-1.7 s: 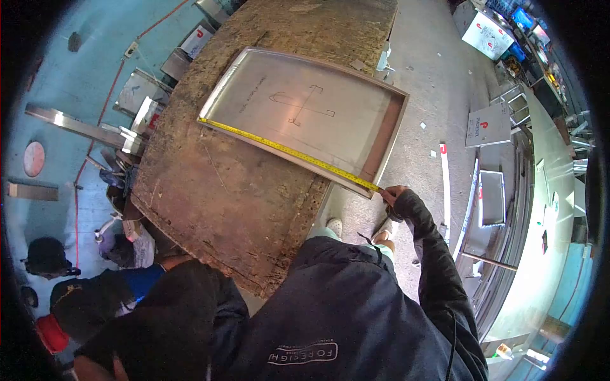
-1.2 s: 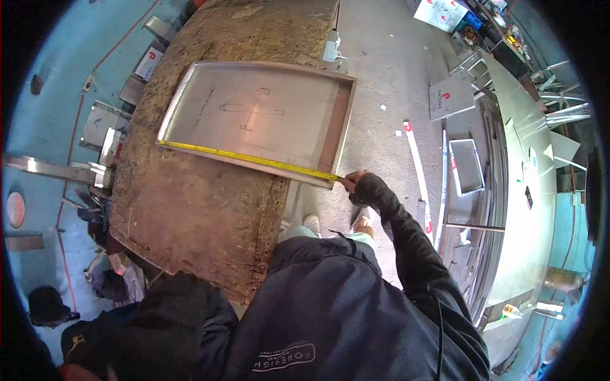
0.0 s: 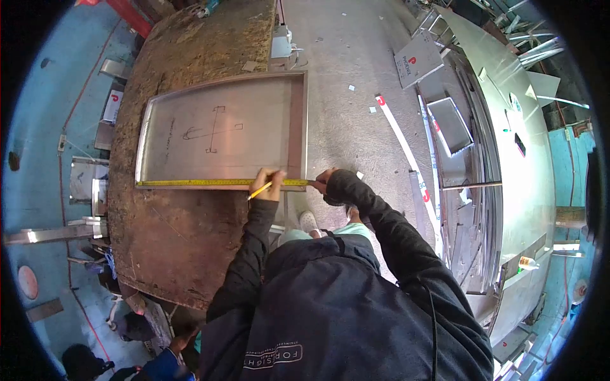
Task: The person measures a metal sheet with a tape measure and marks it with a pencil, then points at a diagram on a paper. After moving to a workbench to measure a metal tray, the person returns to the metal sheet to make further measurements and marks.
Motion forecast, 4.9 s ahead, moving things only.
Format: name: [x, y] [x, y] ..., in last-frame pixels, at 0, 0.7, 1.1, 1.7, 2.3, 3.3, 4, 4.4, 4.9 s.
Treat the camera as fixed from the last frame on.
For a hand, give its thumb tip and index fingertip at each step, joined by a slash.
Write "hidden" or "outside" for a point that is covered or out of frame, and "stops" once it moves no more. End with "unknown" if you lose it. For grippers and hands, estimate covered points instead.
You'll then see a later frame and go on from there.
yellow tape measure with black case: [229, 182] [266, 96] [330, 28] [426, 7] [450, 14] [469, 23] [468, 24] [470, 29] [470, 28]
yellow pencil: [260, 190] [281, 134] [317, 79] outside outside outside [459, 20] stops
left hand: [284, 174]/[280, 179] [288, 116]/[286, 109] [320, 57]/[315, 55] outside outside outside [456, 20]/[460, 22] stops
right hand: [314, 185]/[321, 187] [347, 136]/[352, 149] [392, 85]/[391, 95] [422, 35]/[416, 38] [430, 17]/[424, 18] [442, 14]/[438, 17] [441, 15]/[436, 16] [442, 14]/[434, 13] [438, 13]/[430, 12]

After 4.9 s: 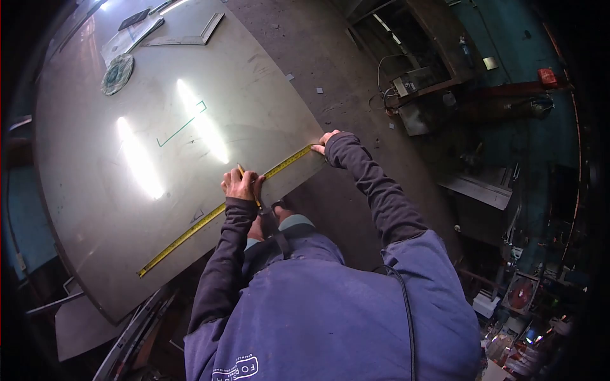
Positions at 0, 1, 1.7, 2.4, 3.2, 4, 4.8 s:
yellow tape measure with black case: [221, 207] [221, 208] [265, 176] [266, 175] [267, 176] [239, 195] [200, 229]
yellow pencil: [251, 189] [250, 187] [247, 189] [246, 189] [246, 190] [222, 204] [147, 302]
left hand: [263, 178]/[253, 177] [262, 179]/[254, 175] [259, 180]/[251, 177] [259, 180]/[251, 177] [257, 181]/[251, 178] [225, 186]/[217, 174] [144, 289]/[142, 290]

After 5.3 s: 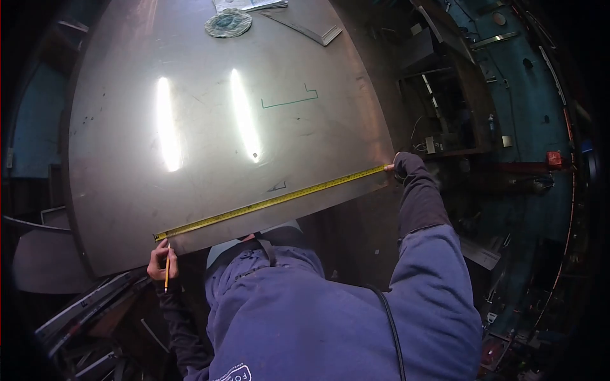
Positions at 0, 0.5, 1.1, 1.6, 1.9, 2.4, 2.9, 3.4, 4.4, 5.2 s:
yellow tape measure with black case: [276, 200] [275, 205] [261, 209] [260, 207] [261, 207] [260, 207] [259, 208] [262, 208] [265, 206] [279, 205]
yellow pencil: [168, 268] [165, 261] [172, 267] [179, 261] [180, 261] [179, 259] [180, 257] [178, 258] [178, 257] [213, 135]
left hand: [168, 251]/[167, 250] [167, 242]/[164, 239] [177, 251]/[172, 248] [184, 247]/[180, 247] [183, 247]/[180, 246] [183, 246]/[178, 245] [183, 245]/[179, 244] [182, 245]/[178, 244] [182, 245]/[177, 245] [230, 130]/[227, 129]

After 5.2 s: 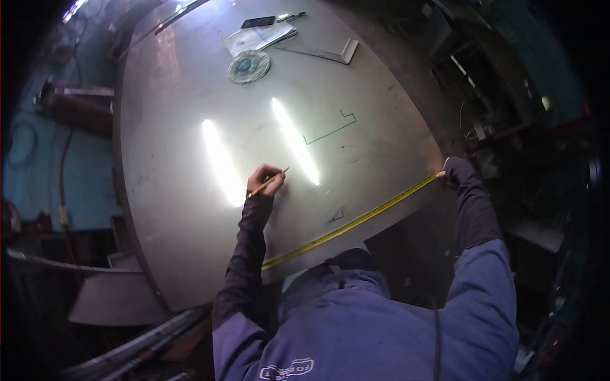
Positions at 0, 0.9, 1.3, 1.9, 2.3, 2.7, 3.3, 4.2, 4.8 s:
yellow tape measure with black case: [343, 229] [340, 229] [344, 228] [339, 224] [332, 232] [327, 234] [323, 236] [323, 235] [327, 234]
yellow pencil: [267, 183] [289, 133] [296, 131] [246, 273] [248, 287] [237, 296] [256, 291] stops
left hand: [282, 175]/[278, 174] [302, 134]/[297, 133] [309, 135]/[303, 133] [244, 255]/[242, 248] [247, 274]/[239, 266] [236, 278]/[232, 274] [259, 280]/[253, 279] stops

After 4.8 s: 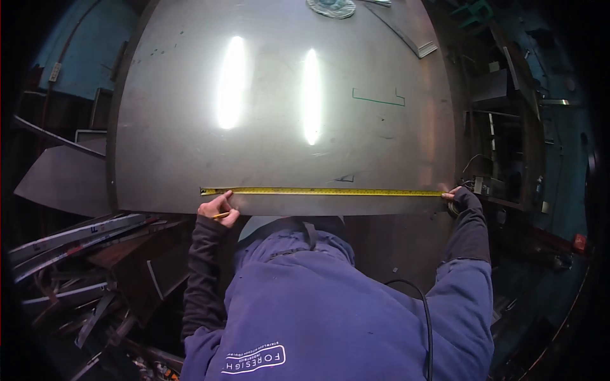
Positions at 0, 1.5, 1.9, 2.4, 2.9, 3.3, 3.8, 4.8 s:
left hand: [233, 206]/[227, 205] [227, 202]/[221, 202] stops

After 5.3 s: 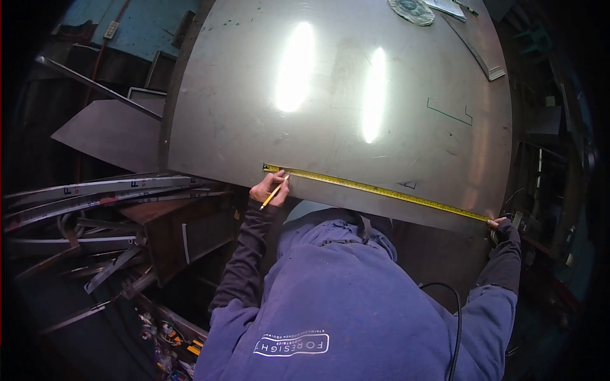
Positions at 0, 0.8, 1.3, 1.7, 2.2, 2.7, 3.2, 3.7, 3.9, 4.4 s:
yellow tape measure with black case: [377, 190] [377, 189] [389, 192] [408, 197] [425, 199] [436, 191] [451, 169] [465, 179] [459, 169] [472, 147]
yellow pencil: [274, 192] [273, 189] [262, 188] [319, 190] [337, 186] [340, 161] [456, 163] [435, 162] [422, 143] [408, 115]
left hand: [286, 183]/[280, 180] [285, 180]/[280, 180] [279, 170]/[278, 168] [330, 181]/[331, 170] [350, 180]/[349, 172] [352, 151]/[353, 146] [469, 163]/[473, 144] [442, 178]/[450, 161] [425, 154]/[438, 143] [408, 121]/[423, 111]
right hand: [487, 221]/[489, 227] [487, 221]/[490, 227] [485, 221]/[490, 226] [482, 219]/[487, 222] [485, 221]/[493, 219] [485, 226]/[489, 223] [446, 165]/[430, 164] [461, 171]/[448, 164] [476, 172]/[470, 175] [506, 162]/[505, 174]

